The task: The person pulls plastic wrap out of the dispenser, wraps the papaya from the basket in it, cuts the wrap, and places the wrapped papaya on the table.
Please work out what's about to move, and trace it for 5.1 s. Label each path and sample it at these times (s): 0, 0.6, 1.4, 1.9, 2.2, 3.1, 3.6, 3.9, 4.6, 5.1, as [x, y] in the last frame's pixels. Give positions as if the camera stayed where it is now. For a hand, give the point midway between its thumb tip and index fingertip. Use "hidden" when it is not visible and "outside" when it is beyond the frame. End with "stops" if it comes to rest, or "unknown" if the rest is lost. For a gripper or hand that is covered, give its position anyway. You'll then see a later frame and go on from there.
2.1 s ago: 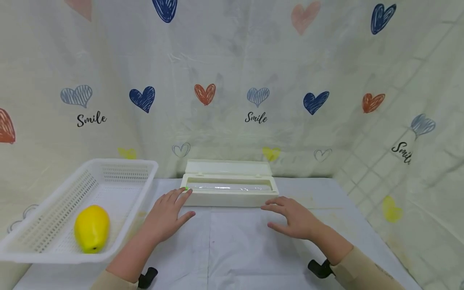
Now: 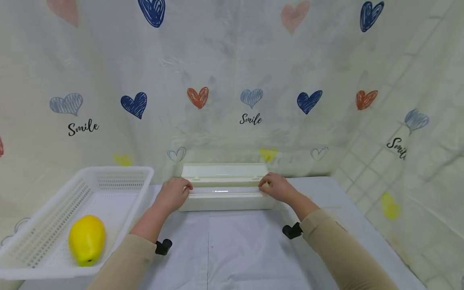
clear plastic wrap: [225, 190] [226, 188] [227, 185] [227, 183] [227, 182] [227, 179] [226, 176] [226, 173] [226, 169] [227, 168]
left hand: [196, 190] [197, 187] [197, 180] [196, 177] [196, 175] [193, 168] [193, 162] [192, 157] [191, 149] [190, 144]
right hand: [266, 189] [266, 185] [269, 178] [271, 173] [271, 172] [275, 166] [275, 159] [275, 154] [277, 145] [280, 142]

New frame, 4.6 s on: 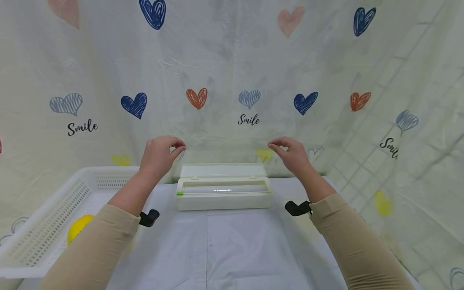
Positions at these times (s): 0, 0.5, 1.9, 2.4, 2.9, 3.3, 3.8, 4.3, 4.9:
clear plastic wrap: [225, 168] [226, 166] [228, 174] [230, 203] [228, 227] [227, 232] stops
left hand: [190, 148] [190, 144] [181, 169] [182, 225] [185, 271] [187, 276] [188, 278] [193, 282] [181, 256]
right hand: [275, 145] [278, 141] [290, 160] [296, 211] [290, 258] [283, 271] [279, 274] [275, 263] [276, 254]

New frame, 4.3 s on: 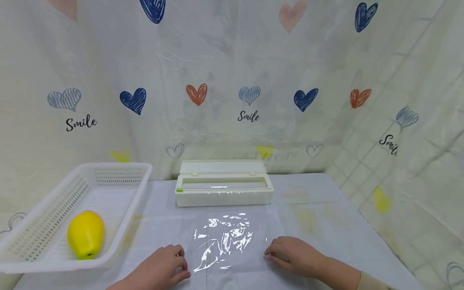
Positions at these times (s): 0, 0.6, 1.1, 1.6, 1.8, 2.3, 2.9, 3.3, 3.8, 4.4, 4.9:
yellow papaya: [86, 234] [86, 234] [86, 234] [86, 234] [89, 245] [100, 235] [109, 227] [110, 227] [108, 226] [108, 208] [133, 203]
left hand: [193, 277] [181, 251] [126, 224] [99, 230] [96, 235] unknown
right hand: [275, 259] [276, 250] [273, 235] [276, 206] [277, 193] [276, 188] stops

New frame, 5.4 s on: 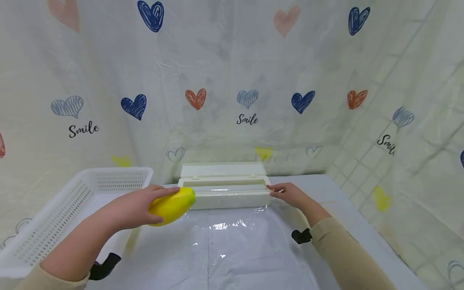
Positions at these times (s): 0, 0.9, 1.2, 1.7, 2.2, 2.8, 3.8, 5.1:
yellow papaya: [170, 206] [222, 218] [225, 217] [225, 218] [228, 220] [226, 221] [223, 218] [223, 218]
left hand: [177, 207] [224, 218] [229, 219] [229, 220] [229, 221] [226, 220] [192, 265] [191, 254]
right hand: [275, 191] [275, 191] [275, 191] [275, 191] [275, 191] [278, 189] [279, 253] [280, 251]

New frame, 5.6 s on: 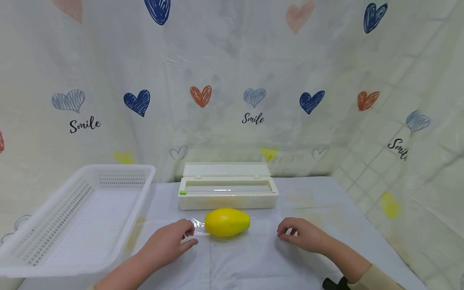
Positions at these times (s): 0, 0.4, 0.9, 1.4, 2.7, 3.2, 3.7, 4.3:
clear plastic wrap: [233, 224] [233, 219] [233, 217] [233, 217] [225, 216] stops
left hand: [199, 240] [203, 232] [208, 223] [208, 217] [200, 215] [225, 222] [230, 223] [229, 221]
right hand: [286, 238] [282, 226] [281, 217] [279, 216] [240, 222] [240, 219] [240, 215] [239, 223]

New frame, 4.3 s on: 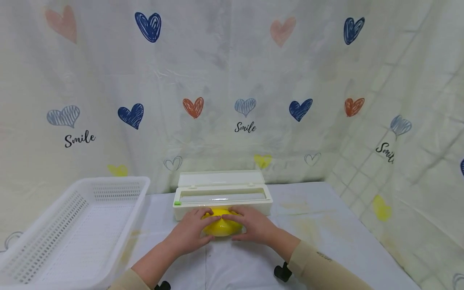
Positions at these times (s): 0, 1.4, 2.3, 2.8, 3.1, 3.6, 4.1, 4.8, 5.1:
yellow papaya: [222, 223] [221, 222] [223, 218] [222, 217] [222, 216] [220, 212] stops
clear plastic wrap: [222, 221] [221, 219] [223, 214] [222, 214] [222, 212] [220, 210] stops
left hand: [223, 229] [223, 230] [225, 222] [224, 219] [224, 217] [219, 214] [223, 214] [223, 212] [221, 211]
right hand: [233, 230] [233, 220] [239, 205] [233, 219] [233, 217] [232, 213] stops

